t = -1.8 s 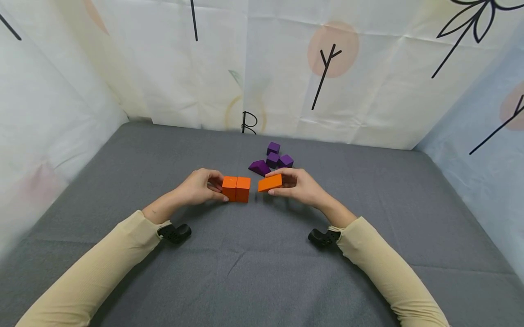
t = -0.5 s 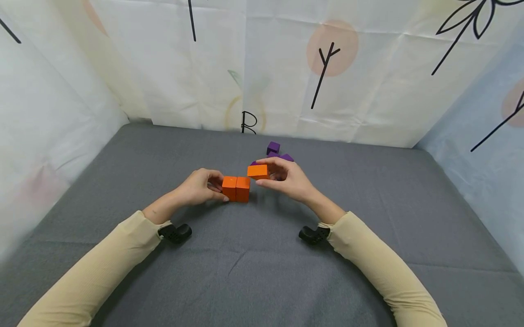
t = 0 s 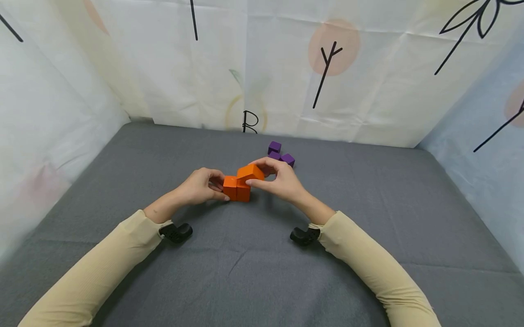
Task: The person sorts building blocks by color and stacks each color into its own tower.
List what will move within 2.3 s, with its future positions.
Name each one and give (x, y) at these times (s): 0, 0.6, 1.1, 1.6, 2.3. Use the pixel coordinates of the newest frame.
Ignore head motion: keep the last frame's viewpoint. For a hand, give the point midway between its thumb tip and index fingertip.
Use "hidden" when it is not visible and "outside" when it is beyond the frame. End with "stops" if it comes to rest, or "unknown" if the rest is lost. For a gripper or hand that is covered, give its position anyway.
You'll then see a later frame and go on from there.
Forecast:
orange triangular block: (250, 174) (240, 176) stops
left hand: (226, 193) (226, 193) (226, 193) (226, 192) (235, 181)
right hand: (247, 175) (237, 177) (233, 180) (235, 182) (250, 184)

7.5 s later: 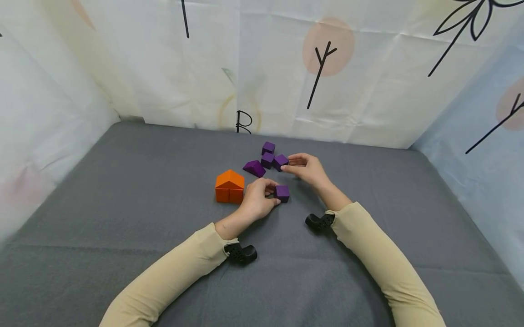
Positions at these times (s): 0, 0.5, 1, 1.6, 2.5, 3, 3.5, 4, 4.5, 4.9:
purple cube: (281, 163) (281, 163) (281, 163) (287, 172) (296, 191) stops
right hand: (284, 163) (281, 161) (283, 162) (289, 171) (297, 191) (296, 192) (294, 193) (293, 189) (282, 167) (275, 159)

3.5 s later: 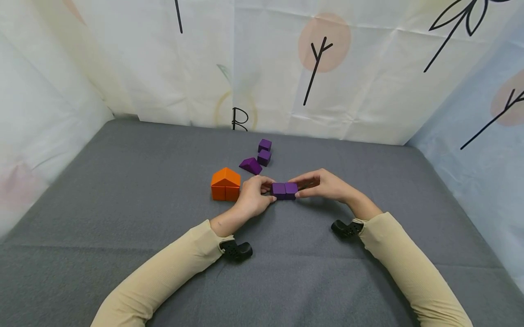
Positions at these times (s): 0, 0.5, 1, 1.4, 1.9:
right hand: (291, 190) (289, 186) (279, 165) (271, 156) unknown

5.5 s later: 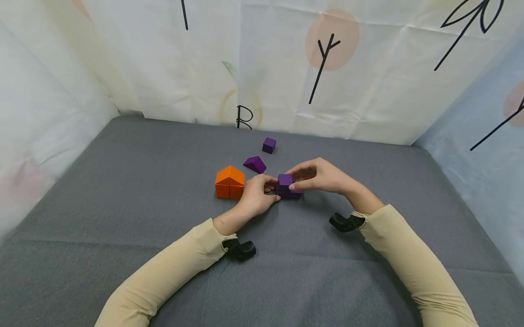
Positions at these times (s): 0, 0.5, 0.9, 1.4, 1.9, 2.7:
right hand: (287, 183) (287, 180) (284, 169) (279, 154) (275, 144) unknown

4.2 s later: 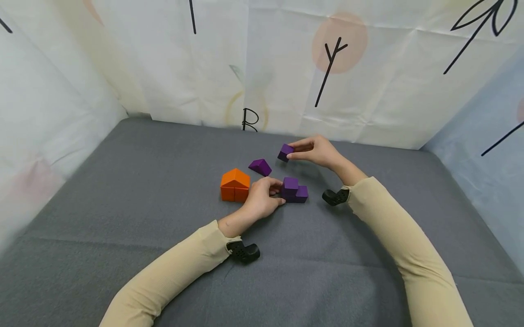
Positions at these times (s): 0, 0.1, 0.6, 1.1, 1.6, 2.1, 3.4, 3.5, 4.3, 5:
purple cube: (286, 153) (288, 155) (297, 165) (302, 173) (306, 182) (304, 186) stops
right hand: (287, 151) (289, 153) (298, 164) (305, 174) (308, 183) (306, 186) (301, 175) (300, 174) (280, 163) (266, 163)

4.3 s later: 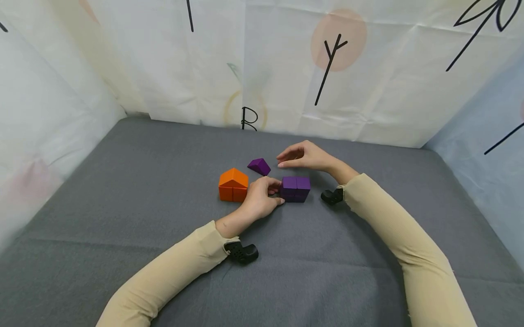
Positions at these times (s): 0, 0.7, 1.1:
right hand: (279, 162) (265, 163) unknown

